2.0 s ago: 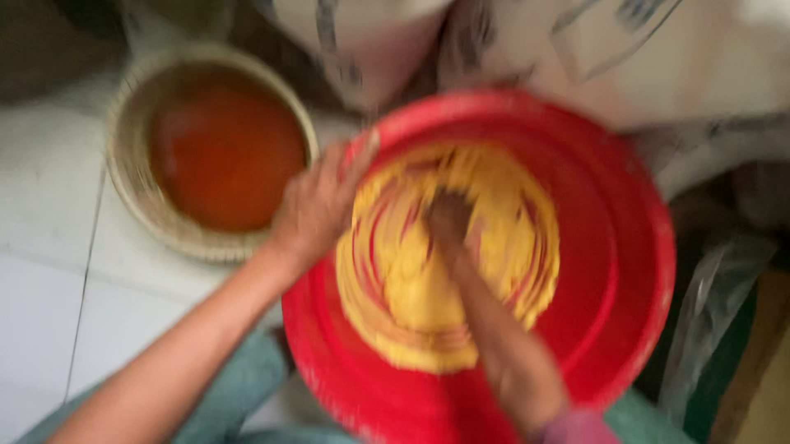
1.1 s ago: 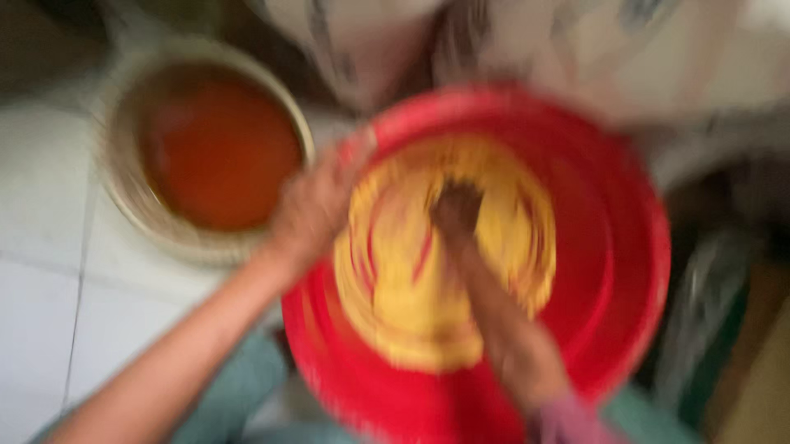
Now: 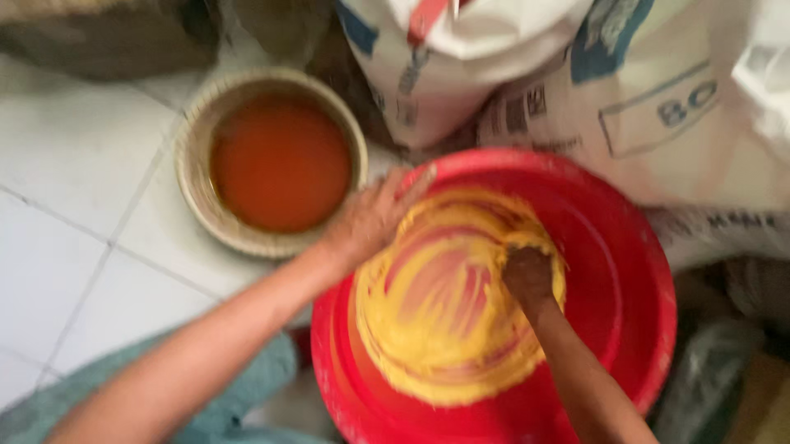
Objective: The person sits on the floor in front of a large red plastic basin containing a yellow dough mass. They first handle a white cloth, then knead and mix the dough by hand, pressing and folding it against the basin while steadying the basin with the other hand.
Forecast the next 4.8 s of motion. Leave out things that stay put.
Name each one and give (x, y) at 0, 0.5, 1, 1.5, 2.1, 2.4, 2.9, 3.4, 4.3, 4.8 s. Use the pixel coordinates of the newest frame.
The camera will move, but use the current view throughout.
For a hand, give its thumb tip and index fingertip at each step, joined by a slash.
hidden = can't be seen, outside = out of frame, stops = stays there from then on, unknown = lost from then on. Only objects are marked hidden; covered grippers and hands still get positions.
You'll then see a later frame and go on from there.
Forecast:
left hand: (395, 212)/(431, 164) (401, 212)/(431, 165) (396, 216)/(426, 168) (388, 216)/(424, 170) (399, 209)/(436, 161) (391, 221)/(423, 179) (395, 226)/(423, 180) (399, 223)/(426, 181) (407, 220)/(433, 173) (404, 210)/(439, 163)
right hand: (503, 255)/(511, 250) (362, 287)/(369, 281) (494, 258)/(507, 248) (468, 263)/(487, 251) (444, 244)/(461, 242) (447, 311)/(461, 300) (430, 303)/(440, 302) (418, 299)/(431, 294) (508, 304)/(520, 299) (402, 365)/(401, 359)

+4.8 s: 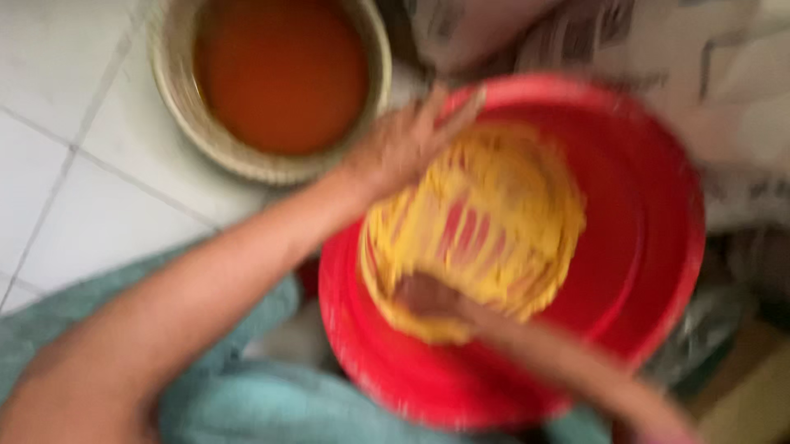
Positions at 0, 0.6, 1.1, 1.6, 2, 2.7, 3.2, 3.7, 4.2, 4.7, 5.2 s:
yellow dough: (469, 232) (461, 233) (460, 216) (457, 230) (453, 231) (456, 237) (470, 231) (460, 235) (446, 242) (468, 228) (455, 239)
left hand: (428, 141)/(484, 86) (432, 153)/(468, 108) (413, 148)/(464, 98) (408, 148)/(455, 98) (417, 141)/(476, 85) (413, 157)/(456, 111) (446, 159)/(479, 108) (414, 155)/(458, 107) (410, 154)/(458, 105) stops
right hand: (393, 301)/(392, 295) (484, 317)/(489, 313) (455, 229)/(455, 209) (448, 240)/(459, 236) (451, 211)/(467, 194) (433, 257)/(440, 256) (440, 237)/(448, 229) (411, 219)/(421, 212) (424, 310)/(434, 311) (474, 235)/(470, 221) (438, 272)/(441, 270)

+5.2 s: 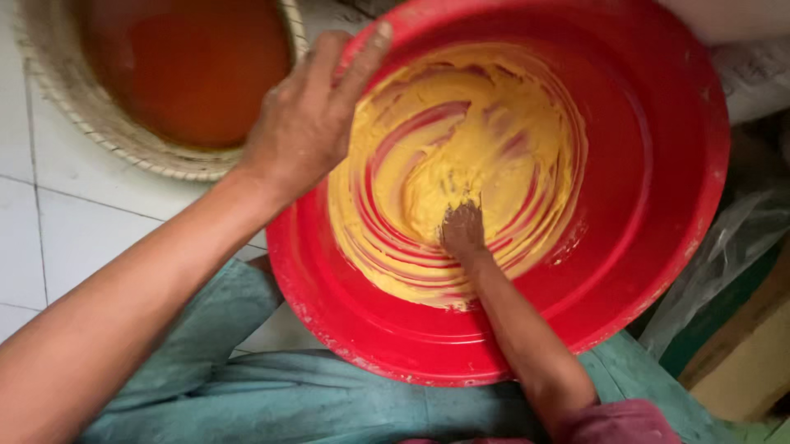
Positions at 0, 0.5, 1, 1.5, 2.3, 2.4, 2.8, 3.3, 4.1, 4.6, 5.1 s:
yellow dough: (454, 175) (446, 179) (434, 184) (426, 184) (431, 188) (430, 187) (430, 188) (432, 190) (442, 186) (428, 172) (447, 185)
left hand: (345, 100)/(375, 29) (336, 105)/(364, 43) (330, 112)/(356, 45) (328, 113)/(353, 43) (330, 104)/(358, 36) (335, 97)/(364, 19) (332, 96)/(356, 27) (334, 107)/(355, 41) (344, 94)/(373, 26) (342, 88)/(373, 11) (343, 86)/(374, 11)
right hand: (442, 215)/(447, 211) (423, 209)/(433, 213) (390, 220)/(398, 223) (469, 205)/(478, 201) (454, 171)/(461, 169) (445, 130)/(453, 131) (425, 186)/(428, 180) (424, 174)/(433, 177) (516, 194)/(521, 196) (347, 133)/(345, 115) (475, 137)/(491, 132)

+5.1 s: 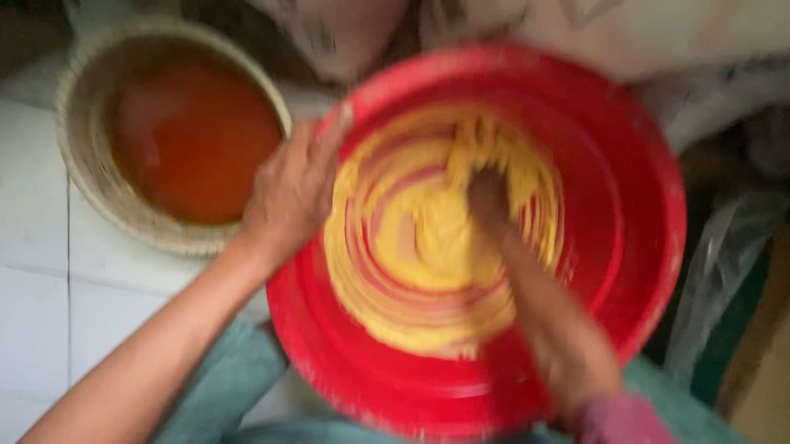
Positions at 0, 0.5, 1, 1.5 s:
right hand: (463, 182)/(478, 176) (440, 184)/(449, 176) (414, 193)/(423, 187) (391, 196)/(400, 187)

